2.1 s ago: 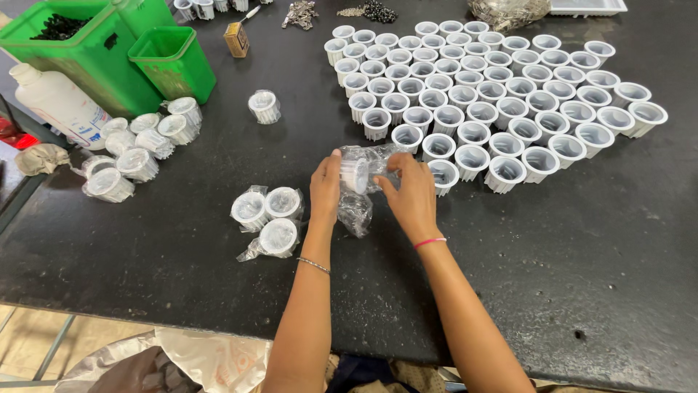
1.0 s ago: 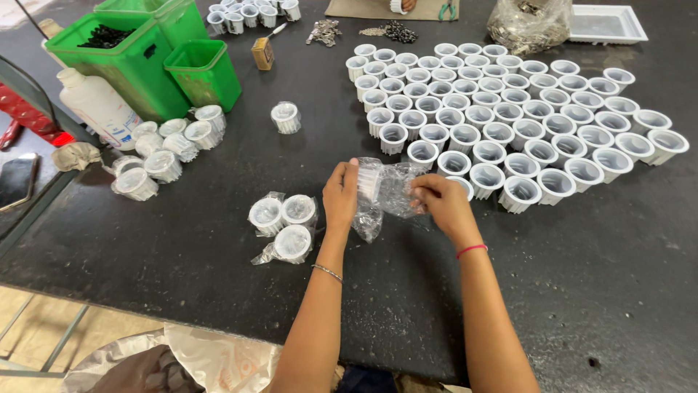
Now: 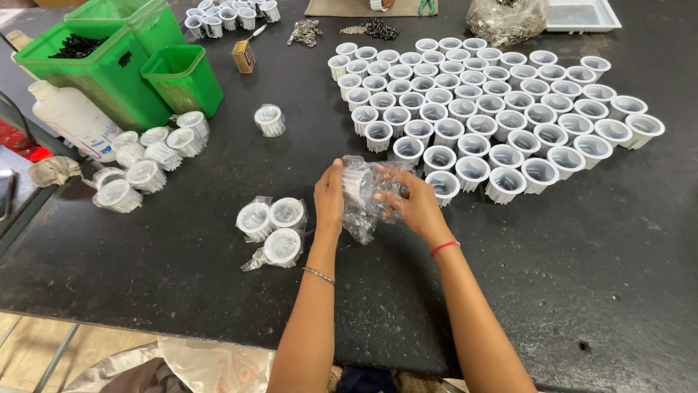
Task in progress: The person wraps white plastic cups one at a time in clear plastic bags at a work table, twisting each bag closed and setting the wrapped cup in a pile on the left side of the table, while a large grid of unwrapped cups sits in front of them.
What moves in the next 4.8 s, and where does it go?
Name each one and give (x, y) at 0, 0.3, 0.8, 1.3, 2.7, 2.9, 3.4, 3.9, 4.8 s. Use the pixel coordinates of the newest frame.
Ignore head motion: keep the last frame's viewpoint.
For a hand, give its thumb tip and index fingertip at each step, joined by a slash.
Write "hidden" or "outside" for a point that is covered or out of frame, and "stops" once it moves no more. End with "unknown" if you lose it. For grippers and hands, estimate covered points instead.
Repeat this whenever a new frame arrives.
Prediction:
white ribbed plastic cup: (357, 183) (358, 186) (365, 187) (369, 181) (407, 158) (406, 162) (394, 177) (394, 177) (369, 170)
bunch of clear plastic bags: (361, 219) (363, 221) (367, 225) (368, 221) (362, 208) (363, 214) (375, 228) (375, 230) (367, 229)
left hand: (337, 163)/(349, 170) (340, 164)/(350, 171) (342, 166)/(359, 174) (353, 168)/(361, 170) (341, 176)/(331, 174) (355, 176)/(343, 166) (388, 194)/(381, 164) (388, 195)/(379, 165) (345, 164)/(363, 160)
right hand: (379, 196)/(379, 178) (382, 201)/(371, 191) (364, 211)/(369, 194) (373, 193)/(377, 188) (427, 165)/(421, 166) (426, 164)/(418, 165) (411, 175)/(407, 178) (413, 173)/(405, 175) (371, 195)/(360, 173)

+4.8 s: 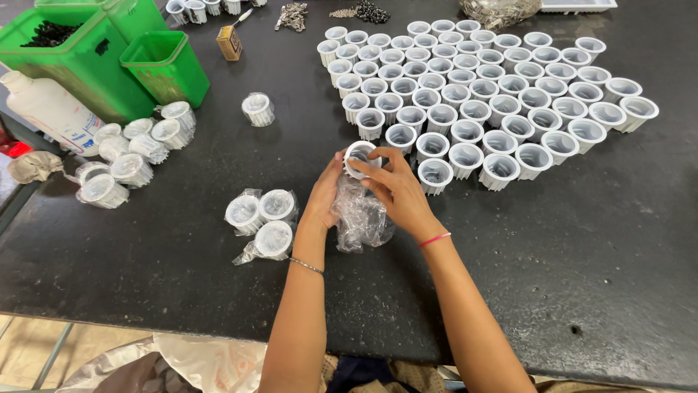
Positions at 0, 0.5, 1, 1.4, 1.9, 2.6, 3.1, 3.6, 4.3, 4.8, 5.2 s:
white ribbed plastic cup: (361, 159) (354, 159) (381, 172) (404, 162) stops
white ribbed plastic cup: (277, 206) (277, 206) (277, 206) (277, 206) (277, 206) (280, 203) (377, 161) (356, 166) (374, 175) (369, 177) (352, 171)
bunch of clear plastic bags: (361, 218) (361, 211) (352, 208) (356, 207) (362, 207) (326, 230) (356, 225) (360, 221) (371, 226) (368, 226) (357, 218)
left hand: (337, 154)/(356, 149) (331, 155)/(349, 152) (325, 160)/(332, 157) (329, 158)/(331, 157) (334, 158)/(335, 158) (303, 155)/(325, 148) (335, 155)/(352, 172) (336, 150)/(359, 158) (363, 163)/(369, 166) (358, 161)/(366, 169) (333, 153)/(355, 160)
right hand: (364, 185)/(352, 163) (374, 169)/(370, 156) (383, 183)/(381, 175) (389, 178)/(401, 165) (403, 185)/(416, 186) (325, 207)/(319, 193) (385, 180)/(392, 172) (383, 189)/(371, 170) (380, 181)/(384, 173) (382, 184)/(379, 174) (398, 168)/(398, 162)

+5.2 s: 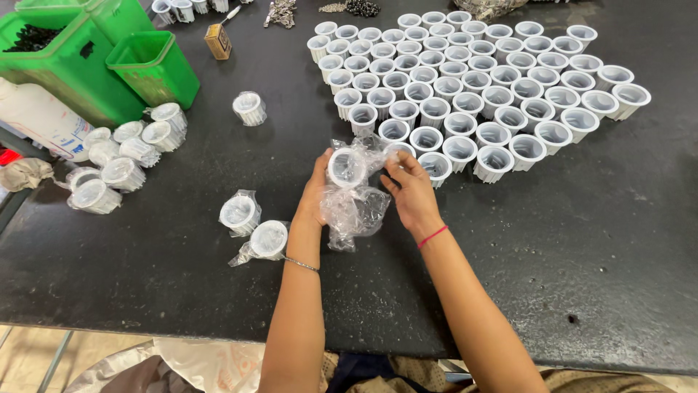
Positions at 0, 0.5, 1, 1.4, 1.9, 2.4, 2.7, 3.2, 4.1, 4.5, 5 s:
white ribbed plastic cup: (347, 168) (350, 168) (344, 167) (346, 166) (357, 171) (377, 161) (363, 166) (363, 140) stops
white ribbed plastic cup: (240, 214) (240, 214) (240, 214) (240, 214) (240, 214) (240, 214) (240, 214) (240, 214) (339, 131) (364, 166) (373, 172)
bunch of clear plastic bags: (353, 215) (359, 214) (355, 212) (356, 212) (358, 220) (318, 164) (316, 168) (370, 195) (390, 207) (366, 224) (373, 228)
left hand: (326, 150)/(350, 156) (329, 151)/(347, 158) (324, 151)/(341, 157) (326, 150)/(344, 157) (338, 154)/(347, 158) (281, 161)/(282, 162) (274, 156)/(273, 164) (362, 153)/(341, 158) (367, 154)/(375, 164) (344, 147)/(368, 158) (355, 156)/(373, 163)
right hand: (393, 163)/(393, 157) (382, 162)/(386, 151) (375, 170)/(375, 169) (378, 178)/(385, 138) (367, 188)/(368, 176) (385, 169)/(386, 162) (371, 179)/(369, 172) (380, 126)/(370, 109) (358, 148)/(361, 139) (381, 187)/(372, 176) (378, 185)/(380, 165)

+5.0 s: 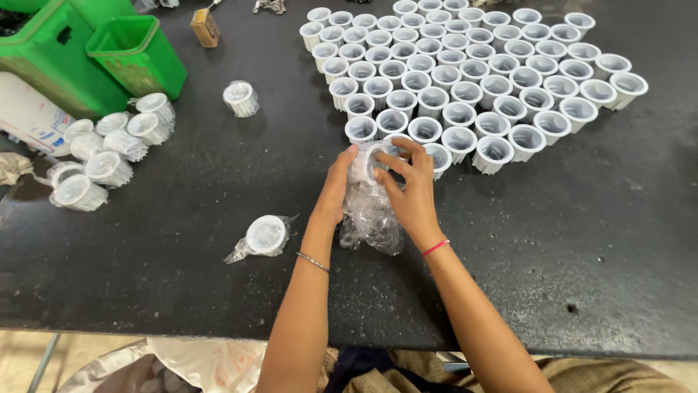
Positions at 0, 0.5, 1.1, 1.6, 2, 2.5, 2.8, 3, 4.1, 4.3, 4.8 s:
white ribbed plastic cup: (371, 164) (360, 162) (348, 157) (376, 179) (360, 171) (354, 173) (352, 171) (342, 165) (371, 165) (370, 164) (409, 144)
bunch of clear plastic bags: (370, 221) (360, 209) (362, 205) (365, 231) (358, 219) (349, 220) (346, 221) (345, 212) (365, 212) (357, 207) (323, 176)
left hand: (351, 148)/(369, 155) (344, 143)/(355, 154) (329, 143)/(349, 151) (362, 153)/(380, 167) (346, 148)/(360, 163) (340, 152)/(349, 167) (339, 152)/(349, 167) (327, 145)/(337, 156) (350, 146)/(356, 161) (341, 146)/(342, 158) (284, 147)/(283, 164)
right hand: (375, 178)/(377, 157) (387, 166)/(392, 160) (403, 152)/(399, 138) (416, 145)/(413, 144) (430, 144)/(424, 133) (396, 177)/(379, 163) (398, 183)/(379, 181) (395, 188)/(377, 182) (381, 174)/(381, 174) (387, 169)/(382, 168) (427, 147)/(421, 152)

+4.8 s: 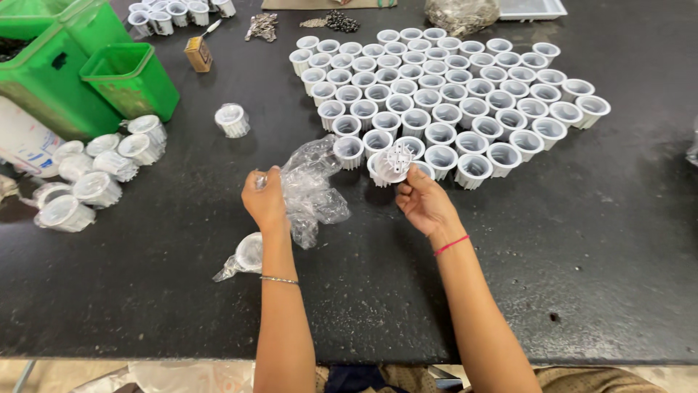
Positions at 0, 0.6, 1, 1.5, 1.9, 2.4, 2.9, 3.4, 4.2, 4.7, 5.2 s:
white ribbed plastic cup: (395, 162) (396, 165) (395, 165) (397, 164) (405, 157) (561, 159) stops
white ribbed plastic cup: (251, 253) (251, 253) (251, 253) (251, 253) (251, 253) (251, 253) (251, 253) (251, 253) (414, 130) (386, 181) (387, 190)
bunch of clear plastic bags: (312, 194) (307, 190) (308, 189) (308, 189) (306, 190) (294, 187) (302, 190) (383, 197) (388, 241) (379, 257) (385, 251)
left hand: (274, 166)/(272, 182) (269, 169)/(265, 186) (269, 168)/(265, 185) (269, 168)/(265, 184) (267, 171)/(264, 184) (259, 170)/(255, 185) (268, 169)/(262, 181) (354, 170)/(343, 180) (391, 195)/(387, 198) (358, 173)/(388, 188) (375, 178)/(392, 182)
right hand: (412, 165)/(406, 169) (412, 169)/(410, 170) (414, 167)/(407, 168) (415, 167)/(408, 169) (425, 162)/(417, 161) (575, 165)/(568, 163) (565, 166)/(564, 150) (296, 237)/(281, 228) (427, 150)/(433, 140) (399, 205)/(397, 194) (399, 199)/(404, 188)

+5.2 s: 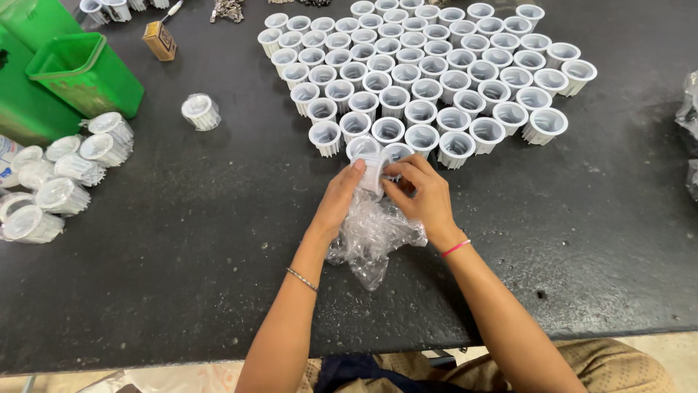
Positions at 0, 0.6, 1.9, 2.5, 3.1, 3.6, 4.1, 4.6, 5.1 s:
white ribbed plastic cup: (370, 175) (343, 153) (351, 158) (355, 164) (341, 156) (365, 163) (369, 164) (384, 165) (417, 145)
bunch of clear plastic bags: (373, 237) (363, 220) (359, 218) (360, 222) (356, 215) (373, 220) (375, 218) (380, 220) (294, 167)
left hand: (357, 162)/(376, 165) (321, 150)/(353, 147) (320, 147)/(346, 155) (335, 154)/(354, 160) (318, 151)/(343, 156) (346, 152)/(366, 161) (345, 151)/(370, 163) (356, 160)/(370, 164) (249, 155)/(264, 159)
right hand: (383, 184)/(387, 172) (396, 169)/(397, 165) (401, 176)/(407, 149) (439, 144)/(436, 142) (421, 152)/(411, 151) (410, 172)/(401, 154) (403, 186)/(396, 171) (394, 189)/(397, 176) (439, 148)/(427, 148)

